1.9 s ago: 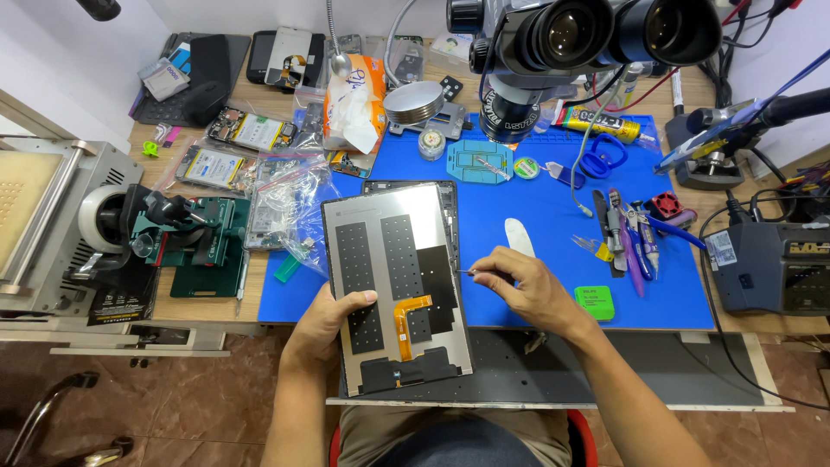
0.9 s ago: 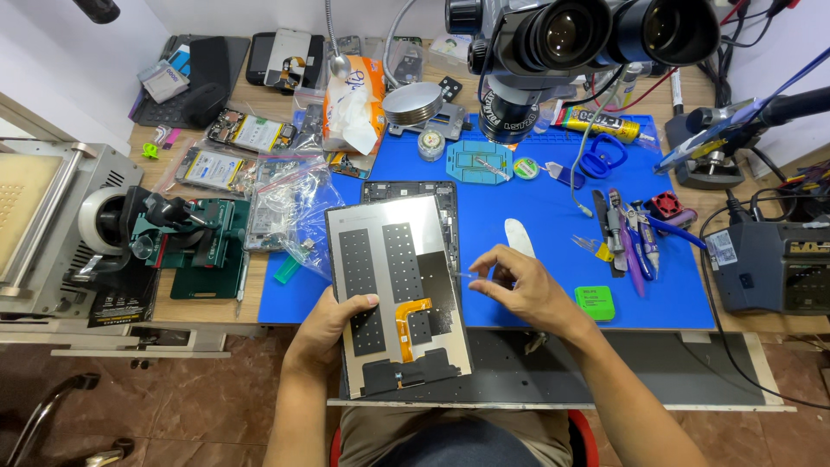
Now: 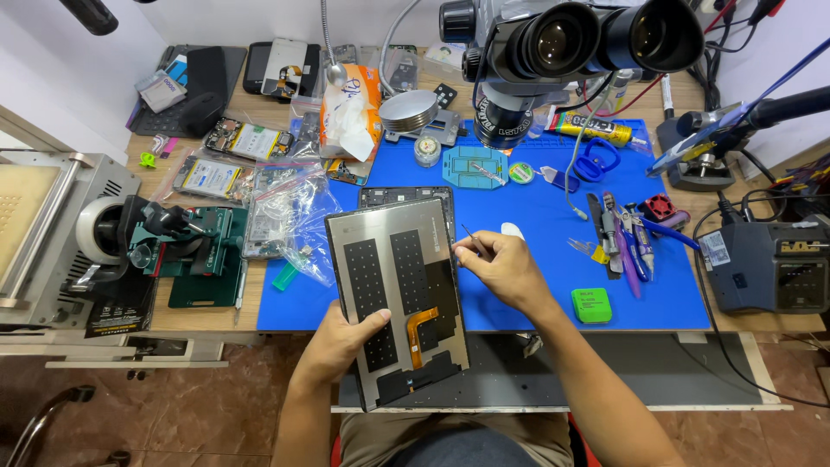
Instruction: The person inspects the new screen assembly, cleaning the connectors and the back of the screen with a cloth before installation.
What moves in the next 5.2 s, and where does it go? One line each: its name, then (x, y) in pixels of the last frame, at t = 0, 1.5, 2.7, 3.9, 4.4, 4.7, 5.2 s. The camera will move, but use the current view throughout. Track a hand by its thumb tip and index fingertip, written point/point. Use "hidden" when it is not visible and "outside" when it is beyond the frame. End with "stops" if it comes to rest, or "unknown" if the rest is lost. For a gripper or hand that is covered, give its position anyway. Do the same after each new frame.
tablet screen assembly with silver back and orange flex cable: (397, 298) (412, 310) (397, 307) (412, 309) (402, 303) (402, 305) (408, 308)
thin metal scraper tool: (490, 254) (496, 254) (498, 258) (497, 234) (495, 255) stops
left hand: (393, 307)/(393, 308) (405, 326)/(410, 306) (386, 323)/(389, 301) (404, 320)/(409, 308) (388, 318)/(387, 291) stops
right hand: (462, 260)/(459, 258) (471, 263)/(489, 275) (466, 263)/(461, 260) (479, 237)/(494, 246) (465, 243)/(463, 259) (462, 259)/(458, 265) (463, 246)/(464, 263)

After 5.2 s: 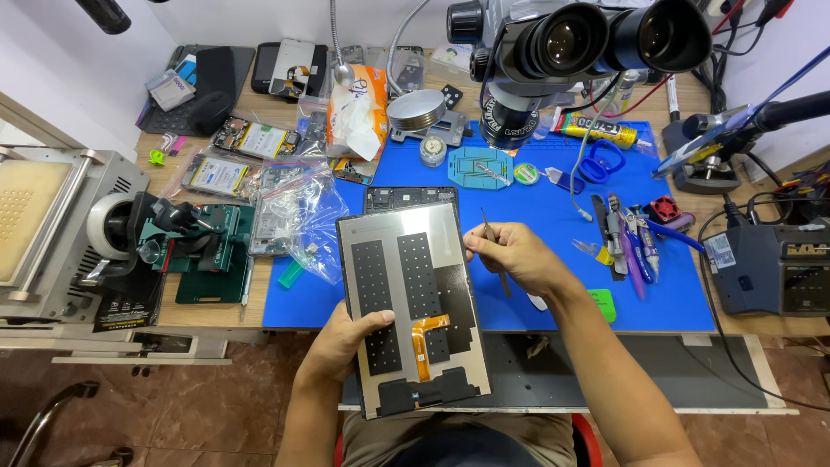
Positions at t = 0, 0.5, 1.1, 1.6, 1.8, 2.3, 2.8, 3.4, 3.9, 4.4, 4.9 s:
tablet screen assembly with silver back and orange flex cable: (412, 307) (419, 310) (422, 321) (424, 321) (428, 322) (439, 318) (435, 325) (424, 272) (472, 307) (488, 305) (492, 307)
thin metal scraper tool: (495, 253) (529, 232) hidden hidden hidden (538, 261) stops
left hand: (393, 320)/(392, 296) (401, 326)/(403, 298) (403, 335)/(388, 305) (407, 335)/(407, 307) (409, 334)/(407, 308) (421, 329)/(418, 303) (419, 333)/(420, 306) (406, 289)/(410, 271) (454, 313)/(438, 296) (405, 227)/(415, 235) (419, 234)/(422, 244)
right hand: (468, 246)/(469, 262) (509, 228)/(516, 227) (487, 227)/(485, 237) (482, 223)/(483, 239) (481, 224)/(482, 242) (489, 212)/(495, 240) (480, 223)/(485, 240) (573, 251)/(513, 258) (506, 298)/(496, 282) (516, 295)/(510, 282) (516, 297)/(509, 281)

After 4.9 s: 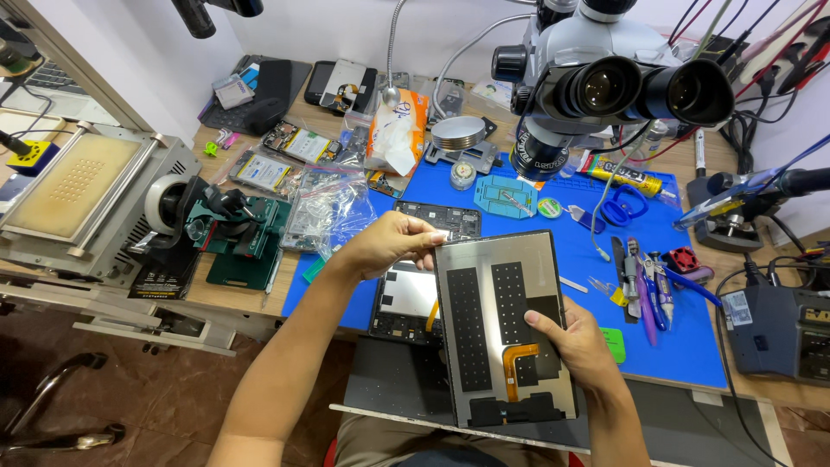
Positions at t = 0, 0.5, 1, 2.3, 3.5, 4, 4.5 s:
tablet screen assembly with silver back and orange flex cable: (504, 327) (492, 332) (490, 332) (506, 326) (500, 303) (499, 290) (496, 291)
left hand: (444, 246)/(445, 256) (470, 250)/(463, 255) (465, 250)/(474, 252) (472, 245)/(461, 254) (455, 235)/(456, 241) (457, 244)/(459, 244) (440, 238)/(454, 248)
right hand: (529, 320)/(523, 305) (513, 324)/(509, 303) (512, 326)/(505, 310) (528, 317)/(523, 305) (526, 291)/(533, 299) (527, 281)/(530, 285) (523, 282)/(526, 285)

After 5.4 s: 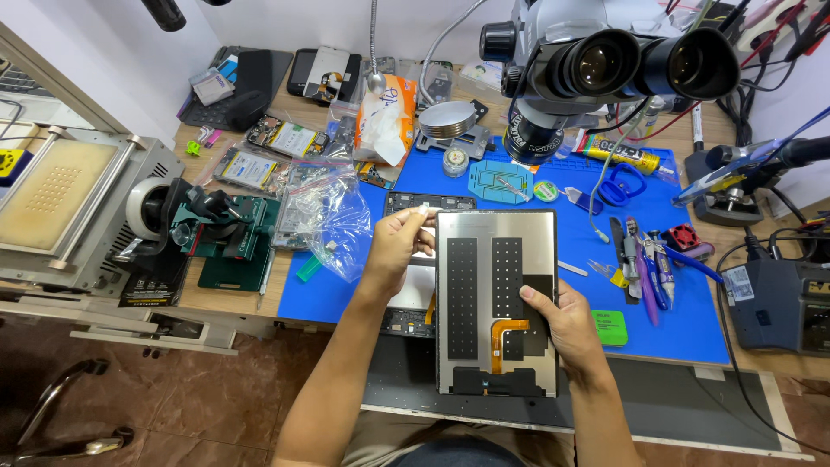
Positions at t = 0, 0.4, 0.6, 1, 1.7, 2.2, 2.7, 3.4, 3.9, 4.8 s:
tablet screen assembly with silver back and orange flex cable: (497, 301) (497, 295) (504, 277) (521, 262) (467, 233) (452, 211) (448, 197) (451, 207) (450, 205) (462, 201)
left hand: (430, 218)/(440, 220) (438, 225)/(447, 227) (458, 256)/(459, 252) (455, 280)/(458, 275) (395, 276)/(403, 266) (389, 261)/(398, 241) (387, 249)/(398, 226) (397, 260)/(398, 224) (413, 250)/(393, 208) (396, 226)/(391, 196)
right hand: (517, 287)/(525, 295) (525, 283)/(530, 290) (537, 268)/(540, 272) (555, 261)/(557, 260) (494, 227)/(494, 226) (487, 195)/(484, 198) (481, 189)/(480, 193) (486, 197)/(485, 205) (490, 202)/(489, 213) (510, 216)/(509, 212)

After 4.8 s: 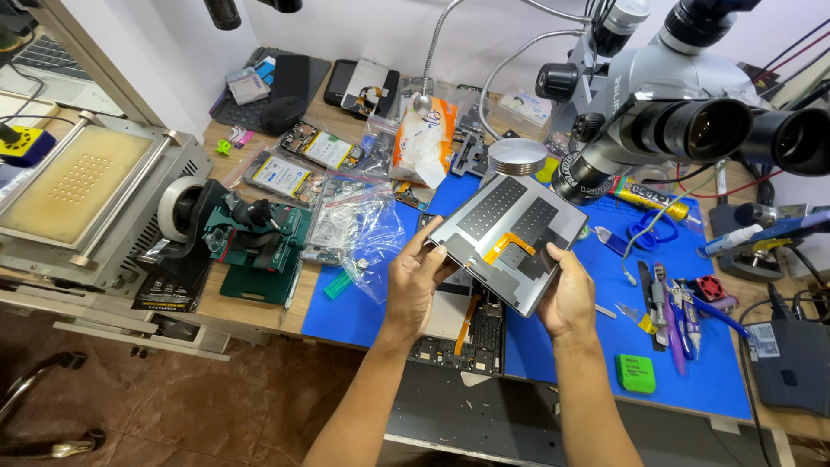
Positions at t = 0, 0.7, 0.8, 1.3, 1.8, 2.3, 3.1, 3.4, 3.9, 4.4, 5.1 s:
tablet screen assembly with silver back and orange flex cable: (508, 235) (505, 244) (506, 245) (508, 249) (509, 252) (520, 252) (519, 249) (522, 248) (512, 252) (515, 259) (530, 265)
left hand: (446, 256)/(440, 223) (417, 270)/(418, 248) (417, 271)/(418, 249) (416, 267)/(422, 251) (416, 252)/(435, 239) (399, 249)/(420, 270) (431, 266)/(435, 266) (431, 265)/(432, 267) (419, 261)/(423, 267) (417, 263)/(422, 264) (437, 269)/(437, 271)
right hand: (551, 254)/(548, 248) (545, 265)/(549, 243) (545, 267)/(549, 244) (547, 270)/(549, 248) (552, 268)/(550, 256) (562, 275)/(561, 261) (559, 283)/(565, 261) (558, 281)/(567, 257) (546, 298)/(557, 280) (548, 300)/(559, 283) (564, 293)/(576, 271)

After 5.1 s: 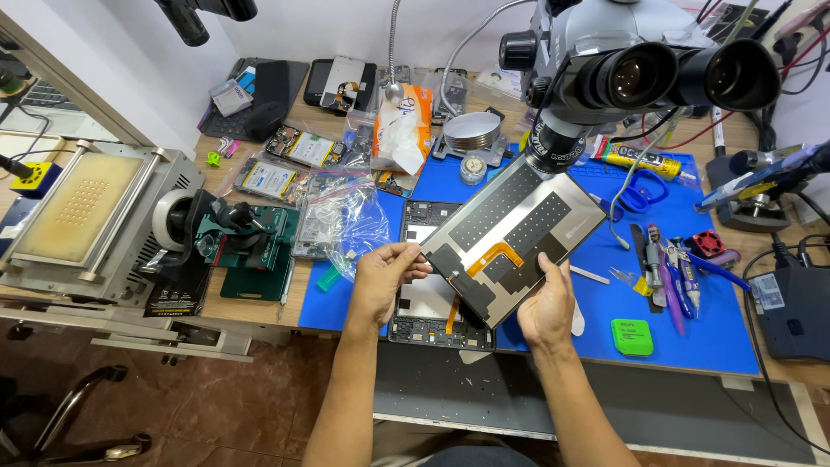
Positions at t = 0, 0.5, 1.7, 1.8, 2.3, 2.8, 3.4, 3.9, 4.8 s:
tablet screen assembly with silver back and orange flex cable: (512, 239) (505, 244) (512, 246) (509, 244) (521, 247) (515, 247) (507, 242) (522, 227) (529, 224)
left hand: (418, 253)/(420, 254) (401, 247)/(409, 257) (413, 263)/(415, 267) (409, 260)/(412, 264) (381, 251)/(393, 264) (415, 259)/(416, 258) (400, 252)/(411, 261) (485, 313)/(482, 304) (454, 284)/(459, 277)
right hand: (547, 263)/(559, 240) (541, 266)/(546, 247) (543, 266)/(551, 245) (541, 269)/(548, 248) (555, 268)/(562, 250) (551, 269)/(557, 250) (543, 264)/(549, 245) (545, 255)/(557, 239) (531, 264)/(538, 249)

